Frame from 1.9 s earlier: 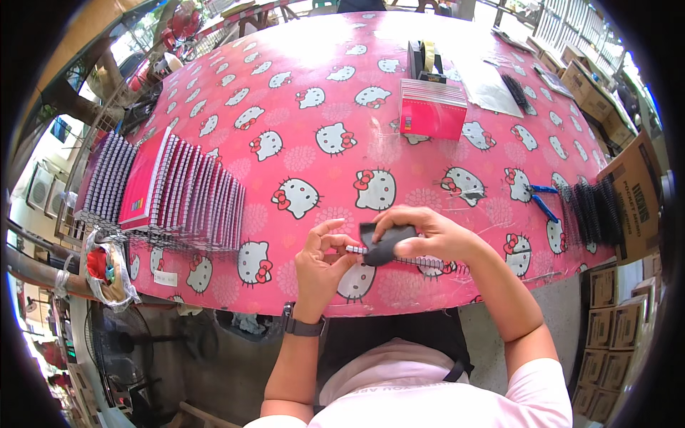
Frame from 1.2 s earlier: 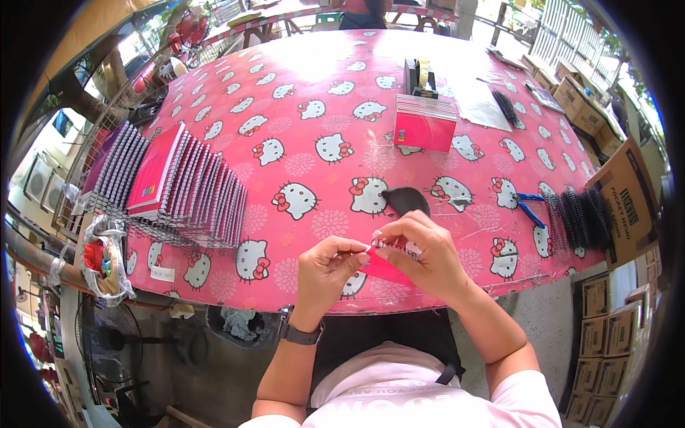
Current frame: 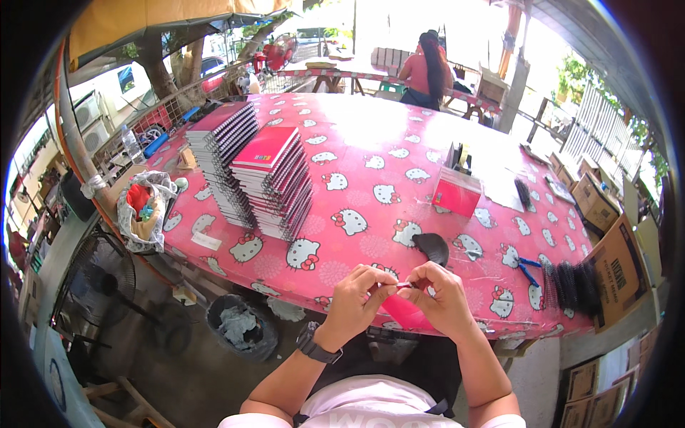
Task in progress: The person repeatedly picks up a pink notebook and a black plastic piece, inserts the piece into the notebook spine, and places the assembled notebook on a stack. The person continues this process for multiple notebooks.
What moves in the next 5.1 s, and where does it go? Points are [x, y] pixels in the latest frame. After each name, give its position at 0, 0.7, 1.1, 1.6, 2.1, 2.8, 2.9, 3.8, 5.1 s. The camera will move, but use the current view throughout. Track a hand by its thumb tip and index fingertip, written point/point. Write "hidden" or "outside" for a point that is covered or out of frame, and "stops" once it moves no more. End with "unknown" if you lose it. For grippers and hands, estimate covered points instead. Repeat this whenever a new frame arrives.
pink notebook: [407, 308] [406, 265] [398, 255] [402, 245] [256, 147] [263, 141] stops
pink notebook: [456, 198] [456, 198] [456, 198] [456, 198] [456, 198] [456, 198] [454, 193] [430, 276] [428, 279]
left hand: [393, 287]/[391, 280] [398, 260]/[393, 254] [383, 258]/[378, 253] [385, 249]/[375, 237] [255, 131]/[248, 120] [341, 219]/[340, 202] [369, 245]/[367, 230] [411, 281]/[419, 261] [423, 290]/[438, 280]
right hand: [402, 291]/[411, 281] [403, 258]/[406, 248] [390, 257]/[392, 244] [413, 235]/[420, 213] [429, 265]/[436, 238] [463, 198]/[466, 187] [462, 195]/[466, 185] [437, 274]/[435, 269] [466, 291]/[464, 277]

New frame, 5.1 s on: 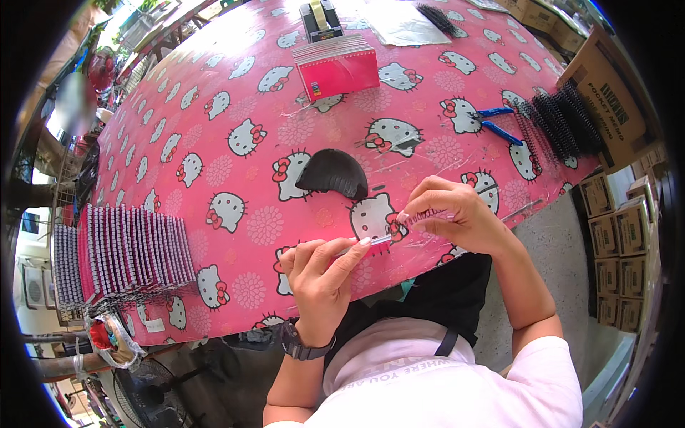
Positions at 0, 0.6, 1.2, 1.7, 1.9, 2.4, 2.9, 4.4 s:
black curved plastic piece: [333, 173] [333, 173] [330, 183] [330, 187] [394, 248] [381, 262] [359, 268] [357, 189]
pink notebook: [348, 251] [347, 252] [333, 264] [321, 263] [329, 267] [321, 269] [319, 273] [340, 270]
black spiral coil: [426, 217] [427, 228] [433, 247] [402, 250] [411, 260] [402, 271] [395, 276] [343, 251]
left hand: [352, 260]/[365, 241] [361, 259]/[362, 233] [390, 267]/[380, 255] [355, 261]/[340, 254] [361, 270]/[345, 261] [356, 274]/[337, 258] [314, 275]/[272, 234] [315, 266]/[311, 252]
right hand: [417, 229]/[403, 215] [416, 236]/[392, 214] [366, 195]/[318, 184] [343, 214]/[326, 179] [441, 249]/[387, 248] [409, 275]/[377, 256] [380, 273]/[359, 252] [338, 268]/[325, 244]

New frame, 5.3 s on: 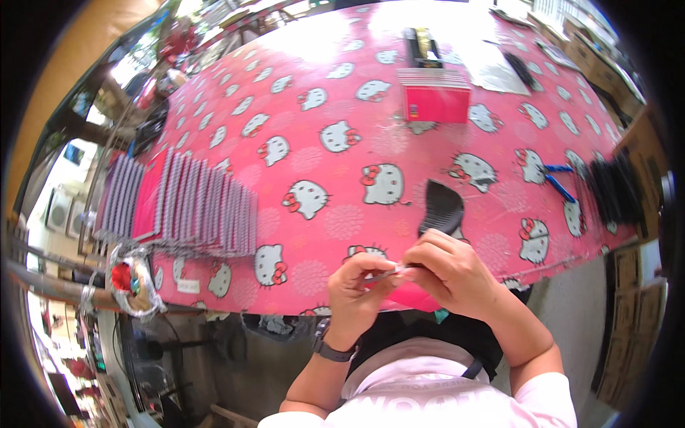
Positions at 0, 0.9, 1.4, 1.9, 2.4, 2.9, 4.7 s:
pink notebook: [407, 289] [409, 270] [171, 180] [148, 189] stops
pink notebook: [437, 105] [437, 105] [437, 105] [437, 105] [437, 107] [402, 247] [415, 264]
left hand: [401, 278]/[390, 265] [397, 281]/[380, 254] [134, 222]/[119, 213] [156, 212]/[138, 192] [233, 229]/[197, 204] [388, 237]/[346, 195] [415, 275]/[438, 257]
right hand: [403, 278]/[410, 263] [425, 246]/[426, 236] [441, 251]/[460, 178] [465, 182]/[465, 157] [453, 99]/[463, 95] [438, 250]/[450, 237] [480, 264]/[475, 247]

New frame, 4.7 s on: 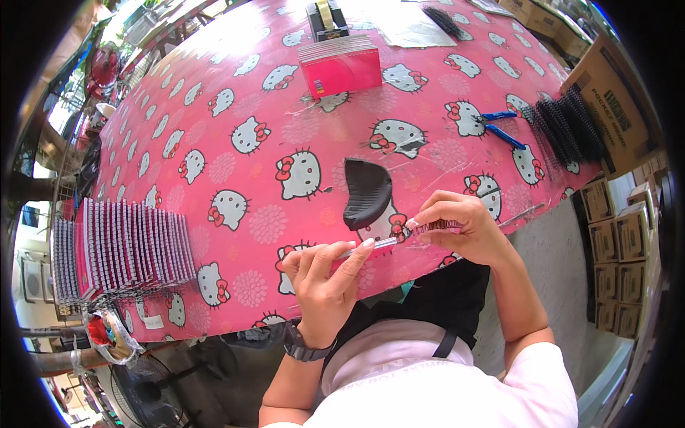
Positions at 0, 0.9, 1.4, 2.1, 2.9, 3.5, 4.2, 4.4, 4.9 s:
black curved plastic piece: [367, 193] [367, 193] [367, 193] [367, 193] [367, 193] [365, 193] [381, 200] [388, 193] [431, 259]
pink notebook: [348, 255] [362, 256] [359, 261] [355, 262] [359, 264] [343, 263] [334, 276] [338, 276] [358, 266]
black spiral coil: [433, 227] [423, 257] [427, 233] [423, 242] [424, 252] [430, 249] [430, 258] [430, 270] [415, 277]
left hand: [352, 266]/[369, 242] [353, 260]/[365, 243] [362, 260]/[366, 246] [365, 264]/[370, 253] [378, 264]/[365, 252] [393, 279]/[391, 268] [397, 274]/[396, 257] [399, 278]/[393, 264] [366, 279]/[355, 268]
right hand: [423, 239]/[411, 223] [408, 200]/[405, 186] [407, 247]/[406, 226] [409, 252]/[400, 243] [408, 262]/[397, 236] [378, 217]/[362, 168] [386, 232]/[376, 185] [388, 228]/[384, 182] [461, 259]/[412, 250]

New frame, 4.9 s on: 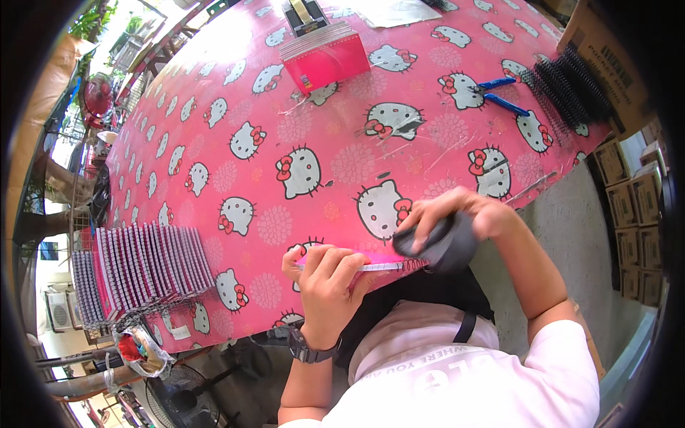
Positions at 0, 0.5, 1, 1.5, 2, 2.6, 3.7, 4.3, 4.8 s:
black curved plastic piece: [439, 244] [414, 258] [392, 246] [367, 250] [345, 226] [365, 196] stops
pink notebook: [359, 261] [348, 261] [342, 258] [347, 262] [361, 259] [351, 259] [339, 290] [219, 281] [106, 267]
black spiral coil: [426, 263] [433, 265] [427, 258] [408, 258] [384, 255] [354, 243] hidden hidden hidden
left hand: [377, 270]/[364, 261] [374, 266]/[360, 255] [344, 259]/[288, 226] [354, 264]/[323, 254] [357, 263]/[326, 251] [343, 250]/[326, 240] [343, 271]/[329, 263] [206, 301]/[181, 295] [96, 269]/[89, 270]
right hand: [468, 242]/[418, 236] [417, 257]/[398, 234] [406, 253]/[378, 232] [384, 249]/[369, 231] [351, 255]/[344, 228] [353, 263]/[329, 233] [328, 284]/[337, 259] [315, 269]/[290, 183] [403, 167]/[386, 168]

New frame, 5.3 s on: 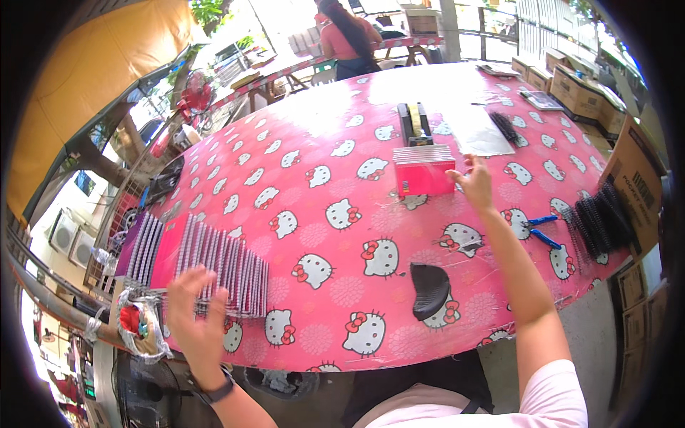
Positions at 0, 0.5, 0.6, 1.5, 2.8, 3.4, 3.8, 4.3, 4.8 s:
pink notebook: [425, 179] [430, 179] [439, 178] [419, 327] [408, 344] [410, 343] stops
left hand: [223, 290]/[208, 277] [377, 312]/[371, 297] [381, 311]/[372, 293] [394, 335]/[395, 316] [401, 355]/[421, 344] [402, 354]/[422, 341] [407, 353]/[420, 337] [419, 343]/[421, 334] [430, 342]/[424, 333]
right hand: [451, 168]/[459, 163] [441, 175]/[453, 170] [447, 174]/[459, 169] [426, 312]/[435, 298] [495, 313]/[492, 299] [471, 336]/[467, 324] [467, 339]/[460, 323] [466, 335]/[462, 327] [464, 337]/[461, 329]

